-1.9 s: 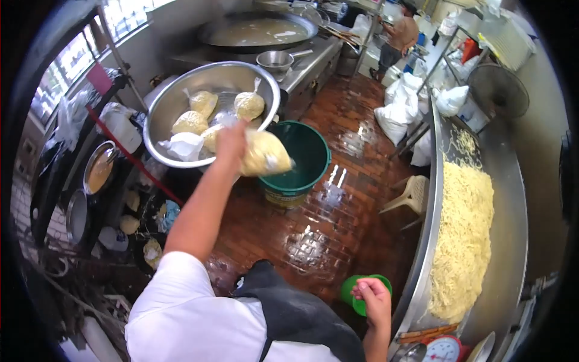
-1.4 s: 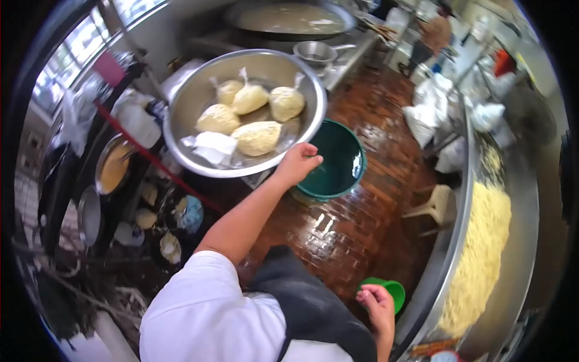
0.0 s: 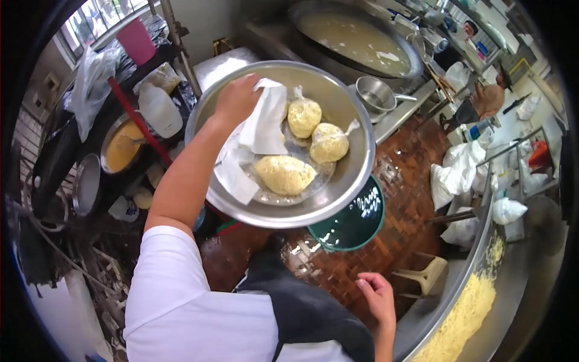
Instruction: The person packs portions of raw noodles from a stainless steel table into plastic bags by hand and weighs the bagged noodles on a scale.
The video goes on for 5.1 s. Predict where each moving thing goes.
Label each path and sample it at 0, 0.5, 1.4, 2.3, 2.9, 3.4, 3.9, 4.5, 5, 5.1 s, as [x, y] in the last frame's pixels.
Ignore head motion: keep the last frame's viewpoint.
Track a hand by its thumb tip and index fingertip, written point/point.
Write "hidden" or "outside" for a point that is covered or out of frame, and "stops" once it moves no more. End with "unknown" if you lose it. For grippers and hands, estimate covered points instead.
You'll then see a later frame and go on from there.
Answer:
empty white plastic bag: [264, 122] [328, 114] [383, 158] [289, 169] outside hidden hidden hidden hidden hidden
empty white plastic bag: [233, 174] [233, 174] [232, 95] [266, 80] outside hidden hidden hidden hidden hidden
left hand: [260, 88]/[258, 81] [326, 113]/[326, 113] [194, 78]/[206, 67] [269, 100]/[275, 80] unknown
right hand: [361, 283]/[361, 279] [325, 137]/[344, 110] [403, 169]/[399, 158] [282, 149]/[314, 103] [252, 66]/[256, 63] [313, 112]/[313, 110] [321, 126]/[319, 125] [342, 138]/[338, 135] [364, 164]/[360, 160] [357, 160]/[354, 158]

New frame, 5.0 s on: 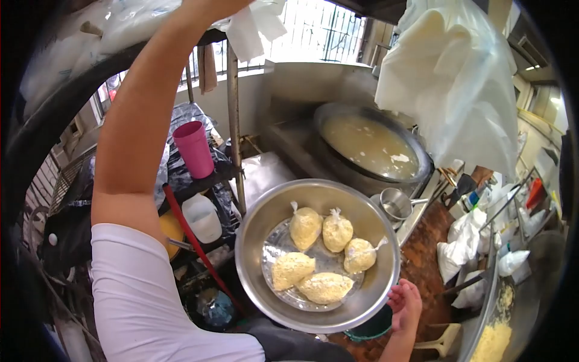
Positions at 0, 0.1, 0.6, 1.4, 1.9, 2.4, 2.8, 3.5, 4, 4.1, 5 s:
clear plastic bag: hidden hidden hidden hidden hidden hidden hidden [519, 260] [528, 254] [535, 253] [513, 334]
left hand: outside outside/[229, 5] [248, 10]/outside outside [475, 341]/[476, 338] [510, 305]/[515, 299] [521, 264]/[521, 258] [515, 263]/[518, 251] [531, 243]/[530, 243] [538, 241]/[537, 242] [518, 322]/[515, 326]
right hand: [407, 285]/[403, 282] [403, 284]/[399, 281] [410, 305]/[406, 302] outside outside [478, 358]/[476, 358] [491, 350]/[489, 351] [502, 327]/[500, 328] [500, 337]/[498, 338] [501, 336]/[500, 338] [516, 331]/[514, 331]

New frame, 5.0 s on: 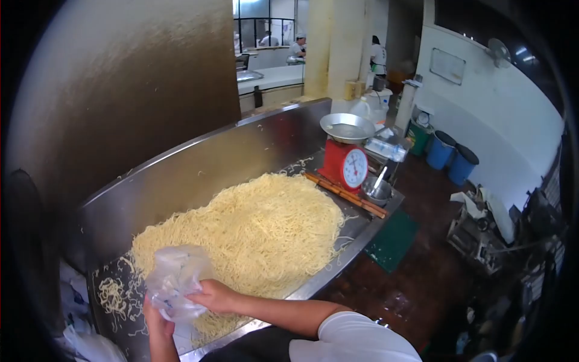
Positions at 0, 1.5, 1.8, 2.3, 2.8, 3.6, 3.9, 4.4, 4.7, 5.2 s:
clear plastic bag: [178, 281] [148, 336] [148, 347] [143, 336] [106, 271] [165, 226] [179, 252] [172, 306] [157, 324] [167, 330]
handful of noodles: hidden [149, 219] [138, 148] [189, 210] [202, 278] [170, 232] [176, 246] [181, 315] [167, 330] hidden
handful of noodles: hidden hidden hidden hidden hidden hidden hidden hidden [194, 279] [160, 307]
left hand: [154, 289]/[160, 283] [117, 331]/[118, 329] [120, 340]/[121, 338] [110, 332]/[112, 328] [85, 283]/[90, 275] [167, 269]/[162, 261] [173, 270]/[173, 262] [133, 288]/[134, 282] [116, 315]/[114, 305] [185, 308]/[173, 299]
right hand: [187, 297]/[184, 295] [146, 202]/[139, 186] [125, 43]/[113, 57] [169, 187]/[172, 171] [205, 278]/[201, 270] [152, 240]/[149, 229] [160, 262]/[157, 251] [208, 301]/[183, 271] [197, 285]/[198, 278] [157, 310]/[161, 305]

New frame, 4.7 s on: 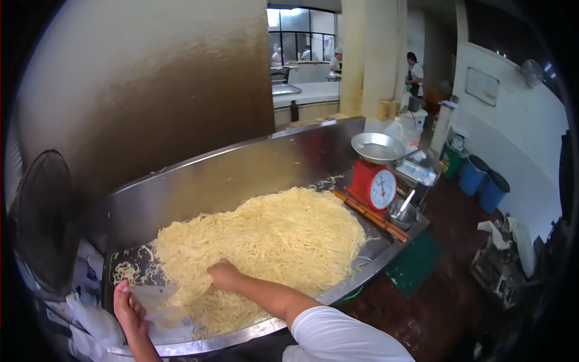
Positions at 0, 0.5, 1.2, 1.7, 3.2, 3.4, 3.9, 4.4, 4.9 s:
clear plastic bag: [163, 308] [171, 316] [181, 324] [180, 316] [165, 326] [154, 316] [146, 321] [146, 326] [147, 328]
handful of noodles: [208, 276] [169, 293] [179, 296] [143, 277] hidden [157, 313] [155, 319] [148, 324] [149, 325]
left hand: [125, 292]/[125, 283] [193, 300]/[184, 290] [174, 317]/[168, 308] [150, 293]/[149, 282] [153, 295]/[153, 286] [128, 297]/[131, 294] [119, 312]/[120, 306] [117, 322]/[117, 317] [119, 326]/[119, 320]
right hand: [210, 282]/[212, 276] [166, 296]/[171, 292] [189, 283]/[186, 277] [150, 281]/[145, 268] [169, 327]/[167, 319] [159, 307]/[158, 295] [181, 313]/[179, 305] [203, 294]/[205, 291] [211, 306]/[218, 300]

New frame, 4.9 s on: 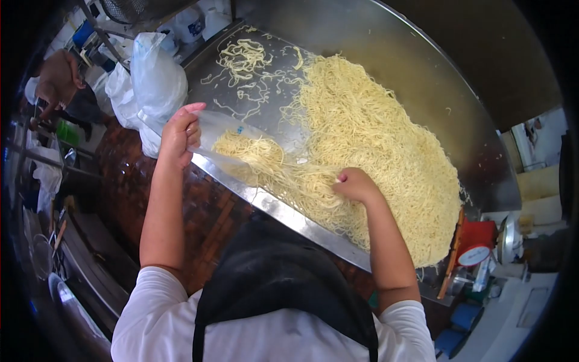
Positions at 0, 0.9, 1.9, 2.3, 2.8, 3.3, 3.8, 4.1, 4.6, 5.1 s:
clear plastic bag: [237, 148] [236, 150] [236, 143] [236, 143] [236, 143] [248, 141] [301, 179] [292, 151] [268, 152] [265, 166]
handful of noodles: [251, 154] [245, 151] [247, 144] [249, 140] [249, 140] [255, 141] [307, 118] [293, 119] [268, 148] [266, 163]
thick noodle strand: hidden [377, 38] outside [295, 18] hidden hidden hidden hidden hidden hidden
left hand: [195, 115]/[202, 108] [196, 126]/[203, 116] [322, 70]/[327, 86] outside [241, 132]/[245, 96] [220, 101]/[224, 97] [304, 162]/[306, 134] [282, 121]/[287, 103] [256, 161]/[264, 137] [283, 145]/[268, 152]
right hand: [332, 188]/[340, 186] outside/[392, 2] unknown

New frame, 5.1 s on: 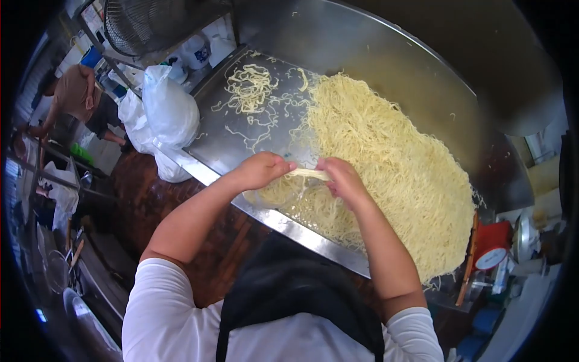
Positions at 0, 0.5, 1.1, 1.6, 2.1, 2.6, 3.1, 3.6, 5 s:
clear plastic bag: [276, 190] [262, 178] [281, 176] [265, 173] [308, 221] [421, 319] [486, 304] [541, 259] [532, 244]
handful of noodles: [276, 188] [260, 172] [266, 178] [252, 170] [305, 222] [428, 342] [494, 315] [532, 260] [528, 247]
left hand: [293, 169]/[279, 176] [235, 167]/[241, 156] [265, 148]/[273, 152] [257, 146]/[267, 148] [286, 201]/[294, 184] [442, 283]/[446, 282] [512, 279]/[512, 279] unknown
right hand: [322, 166]/[320, 176] [326, 157]/[332, 155] [298, 166]/[295, 158] [272, 184]/[278, 180] [344, 194]/[341, 192] [448, 342]/[450, 337] [496, 328]/[499, 324] unknown

